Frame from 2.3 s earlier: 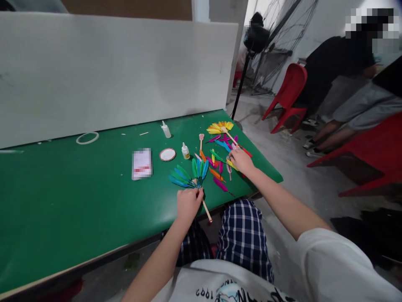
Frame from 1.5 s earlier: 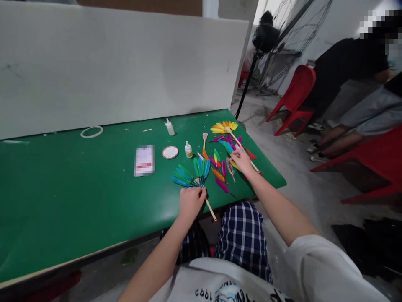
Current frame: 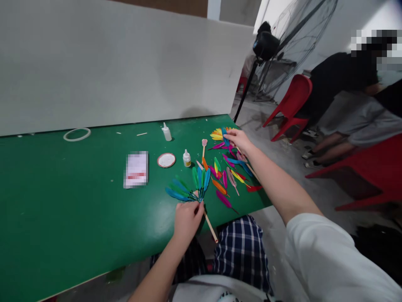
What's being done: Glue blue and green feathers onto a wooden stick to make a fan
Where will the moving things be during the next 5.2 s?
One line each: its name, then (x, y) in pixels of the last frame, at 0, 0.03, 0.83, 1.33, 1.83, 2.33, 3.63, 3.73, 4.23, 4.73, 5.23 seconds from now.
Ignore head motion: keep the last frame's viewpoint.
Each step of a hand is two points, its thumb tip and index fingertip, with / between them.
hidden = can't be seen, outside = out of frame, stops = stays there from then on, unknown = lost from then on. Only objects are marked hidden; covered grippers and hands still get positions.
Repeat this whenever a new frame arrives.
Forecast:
blue feather: (225, 137) (226, 136) (232, 169) (231, 180) (210, 181) (228, 178) (197, 179) (191, 178) (185, 181) stops
blue feather: hidden hidden hidden hidden (235, 163) (247, 168) (228, 179) (227, 179) stops
left hand: (203, 203)/(200, 213) (203, 202)/(200, 212) (234, 183)/(223, 165) (230, 196)/(223, 174) (209, 195)/(201, 175) (222, 188)/(224, 171) (198, 174)/(196, 177) (191, 173)/(188, 179) (184, 172)/(183, 177) (184, 174)/(183, 180) (185, 175)/(184, 180)
right hand: (224, 135)/(225, 134) (225, 134)/(226, 132) (225, 168)/(230, 166) (226, 173)/(224, 163) (238, 171)/(237, 171) (254, 175)/(254, 176) (230, 189)/(225, 190) (225, 189)/(221, 191) (205, 190)/(200, 187) (205, 197)/(197, 194) (204, 198)/(196, 195)

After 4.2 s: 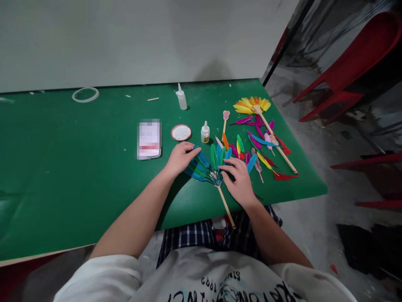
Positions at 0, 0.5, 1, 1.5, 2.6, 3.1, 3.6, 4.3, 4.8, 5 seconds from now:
left hand: (200, 149)/(199, 154) (201, 151)/(199, 157) (202, 152)/(200, 157) (203, 152)/(201, 155) (203, 152)/(203, 142) (203, 153)/(203, 143) (203, 154)/(204, 144) (202, 152)/(202, 141) (204, 153)/(204, 142) (204, 154)/(205, 142)
right hand: (224, 172)/(219, 168) (223, 179)/(215, 174) (222, 180)/(213, 175) (220, 183)/(212, 177) (220, 181)/(212, 176) (225, 179)/(215, 173) (221, 181)/(213, 178) stops

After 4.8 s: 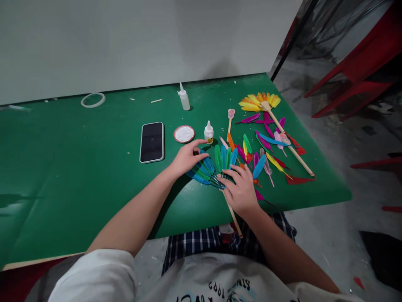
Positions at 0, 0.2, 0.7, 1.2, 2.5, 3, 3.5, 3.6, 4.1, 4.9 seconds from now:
blue feather: (208, 164) (208, 164) (209, 162) (193, 162) (203, 182) stops
glue bottle with yellow label: (209, 133) (209, 133) (209, 133) (209, 133) (228, 129) (229, 134) (229, 136) (229, 138) (233, 140) (234, 142)
left hand: (208, 155)/(209, 143) (209, 155)/(209, 143) (208, 153)/(209, 147) (198, 166)/(202, 155) (200, 178)/(209, 171) stops
right hand: (225, 185)/(218, 180) (226, 185)/(217, 180) (227, 183)/(219, 176) (208, 166)/(203, 165) (220, 134)/(224, 117) (218, 138)/(222, 123) (219, 138)/(219, 123) (218, 138)/(219, 125) (217, 138)/(221, 134) (216, 140)/(228, 147)

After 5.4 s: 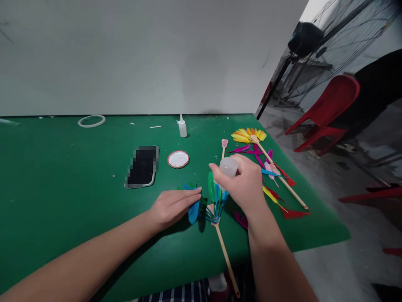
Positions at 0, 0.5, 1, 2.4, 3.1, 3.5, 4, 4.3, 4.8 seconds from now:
blue feather: (194, 211) (194, 211) (195, 212) (198, 239) stops
glue bottle with yellow label: (229, 168) (233, 174) (221, 168) (223, 169) stops
left hand: (190, 206)/(201, 198) (191, 205)/(201, 197) (192, 205)/(201, 198) (198, 230)/(208, 223) stops
right hand: (212, 165)/(228, 177) (234, 149)/(225, 166) (234, 147)/(212, 145) (234, 149)/(218, 166) (232, 152)/(218, 168) (234, 152)/(218, 167) stops

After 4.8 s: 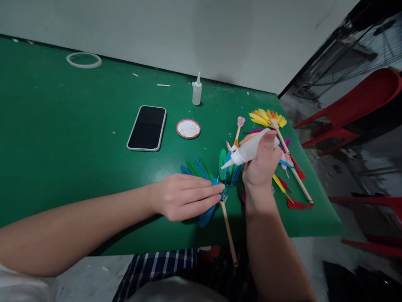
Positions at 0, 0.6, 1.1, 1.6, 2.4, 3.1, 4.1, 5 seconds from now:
blue feather: (207, 216) (207, 216) (206, 216) (205, 217) (206, 214) (205, 212) (205, 198) (207, 201)
glue bottle with yellow label: (248, 149) (247, 151) (250, 149) (264, 146) (262, 157) (267, 127) (251, 146) (249, 149)
left hand: (207, 205)/(219, 199) (208, 205)/(219, 199) (207, 207)/(219, 201) (208, 209)/(220, 205) (209, 207)/(218, 203) (207, 206)/(217, 202) (204, 189)/(215, 186) (206, 191)/(218, 189)
right hand: (275, 130)/(245, 147) (274, 133)/(243, 149) (276, 130)/(247, 145) (298, 129)/(260, 141) (293, 139)/(253, 150) (270, 127)/(273, 124) (244, 146)/(246, 143) (247, 135)/(253, 151)

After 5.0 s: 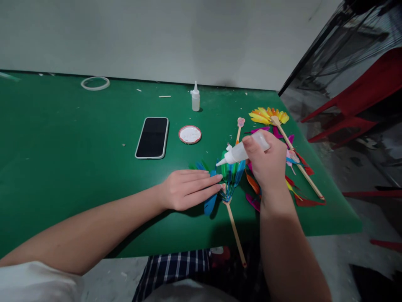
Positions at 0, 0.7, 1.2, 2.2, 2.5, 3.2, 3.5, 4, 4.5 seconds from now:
blue feather: (210, 202) (210, 203) (210, 206) (208, 202) (195, 178) (208, 161) (212, 161) (212, 168) (213, 169)
glue bottle with yellow label: (245, 149) (244, 151) (248, 146) (277, 116) (238, 133) (218, 141) stops
left hand: (209, 193)/(220, 190) (208, 192)/(220, 189) (209, 198)/(219, 195) (208, 194)/(220, 190) (202, 174)/(210, 169) (210, 156)/(209, 149) (214, 155)/(213, 151) (214, 163)/(215, 150) (215, 165)/(216, 152)
right hand: (242, 137)/(250, 151) (239, 142)/(247, 151) (241, 135)/(252, 148) (282, 122)/(263, 119) (228, 138)/(235, 128) (216, 149)/(223, 134) (239, 152)/(243, 136) (227, 200)/(227, 187) (226, 200)/(225, 189)

